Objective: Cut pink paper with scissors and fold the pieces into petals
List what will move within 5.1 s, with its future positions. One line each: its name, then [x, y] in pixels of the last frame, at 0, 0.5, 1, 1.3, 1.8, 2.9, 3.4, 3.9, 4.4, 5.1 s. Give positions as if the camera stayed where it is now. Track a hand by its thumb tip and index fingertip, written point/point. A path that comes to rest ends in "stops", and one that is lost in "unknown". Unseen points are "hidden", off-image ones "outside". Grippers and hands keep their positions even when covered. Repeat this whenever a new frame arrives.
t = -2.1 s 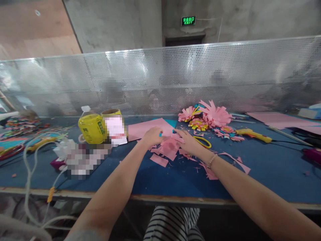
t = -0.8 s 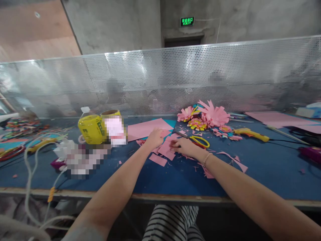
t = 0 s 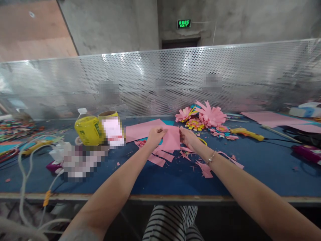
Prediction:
small pink paper piece: [171, 138] [174, 139] [172, 131] [171, 130] [173, 131] [169, 136] [171, 134] [173, 138] [176, 142] [173, 139]
left hand: [167, 130]/[163, 135] [171, 135]/[169, 135] [165, 128]/[167, 121] [169, 130]/[170, 126] [171, 131]/[170, 127] [166, 126]/[167, 130] [169, 127]/[169, 129] [173, 131]/[172, 135] [178, 136]/[179, 141] [176, 133]/[177, 132]
right hand: [179, 129]/[177, 134] [179, 131]/[179, 131] [181, 131]/[178, 130] [182, 134]/[177, 130] [180, 132]/[178, 126] [176, 137]/[168, 134] [174, 139]/[167, 135] [176, 134]/[173, 127] [176, 132]/[176, 132] [179, 129]/[178, 128]

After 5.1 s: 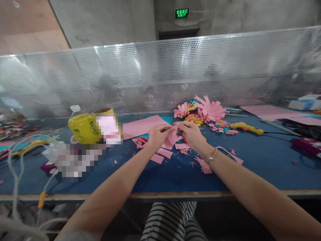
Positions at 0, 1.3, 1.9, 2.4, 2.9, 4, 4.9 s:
small pink paper piece: [172, 136] [174, 130] [171, 128] stops
left hand: [174, 129]/[175, 128] [173, 130]/[170, 122] [169, 126]/[166, 126] [167, 125]/[166, 122] stops
right hand: [177, 125]/[176, 124] [184, 119]/[183, 120] [183, 120]/[183, 119] [182, 121]/[183, 119] [183, 120]/[183, 118] [186, 120]/[186, 114] [170, 133]/[174, 131]

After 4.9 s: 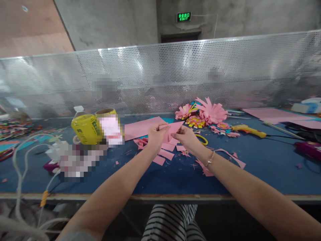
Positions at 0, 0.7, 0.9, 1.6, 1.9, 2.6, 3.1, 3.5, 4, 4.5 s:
small pink paper piece: [172, 130] [169, 129] [168, 129] [172, 132] [172, 131] [173, 132] [172, 146] [172, 148] [167, 138] [169, 138]
left hand: [169, 127]/[167, 124] [167, 125]/[165, 123] [166, 125]/[164, 122] [171, 127]/[170, 124] [171, 127]/[169, 125] [170, 127]/[168, 125] [175, 130]/[175, 129] [176, 131]/[177, 133] [162, 121]/[162, 124] [168, 125]/[164, 129]
right hand: [172, 134]/[176, 132] [169, 143]/[170, 142] [169, 141]/[170, 140] [179, 125]/[181, 128] [180, 125]/[181, 129] [180, 124]/[179, 129] [177, 132]/[181, 139] [174, 135]/[181, 142] [173, 137]/[184, 140] [173, 134]/[184, 139]

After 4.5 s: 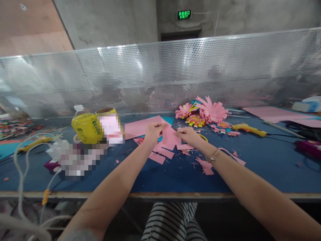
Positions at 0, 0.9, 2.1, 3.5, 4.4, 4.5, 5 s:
small pink paper piece: [170, 137] [172, 122] [171, 125] [157, 112] [162, 113] stops
red and yellow scissors: [200, 138] [200, 138] [189, 139] [180, 135] [177, 132] stops
left hand: [168, 124]/[164, 128] [162, 120]/[162, 123] [171, 127]/[170, 128] [157, 119]/[156, 121] [164, 120]/[160, 123] stops
right hand: [173, 133]/[184, 137] [180, 125]/[178, 123] [190, 139]/[190, 134] [174, 137]/[177, 137] [176, 136]/[176, 137] [176, 136]/[176, 138] [173, 136]/[177, 139]

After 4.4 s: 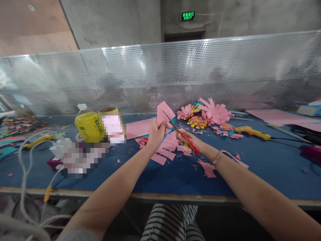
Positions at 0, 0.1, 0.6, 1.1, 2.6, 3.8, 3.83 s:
small pink paper piece: [165, 114] [165, 113] [164, 115] [165, 116] [168, 119] stops
left hand: [166, 121]/[163, 123] [166, 121]/[163, 123] [165, 122]/[164, 123] [163, 120]/[165, 125] [168, 123]/[167, 128] [170, 124]/[169, 131] [171, 124]/[169, 131]

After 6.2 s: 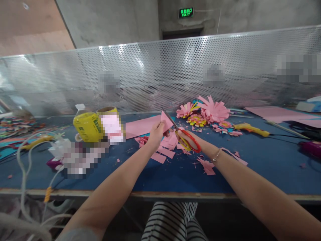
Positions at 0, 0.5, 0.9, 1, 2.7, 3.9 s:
small pink paper piece: [166, 122] [166, 122] [166, 122] [166, 122] [170, 127] [174, 130]
red and yellow scissors: [180, 131] [180, 132] [179, 132] [179, 132] [190, 143] [190, 143]
left hand: [165, 121]/[170, 129] [165, 121]/[170, 129] [165, 121]/[170, 127] [165, 121]/[170, 128] [168, 127]/[167, 131] [174, 131]/[174, 130]
right hand: [176, 131]/[180, 139] [177, 129]/[180, 141] [176, 130]/[178, 141] [176, 130]/[178, 141] [179, 130]/[179, 131] [175, 134]/[181, 135]

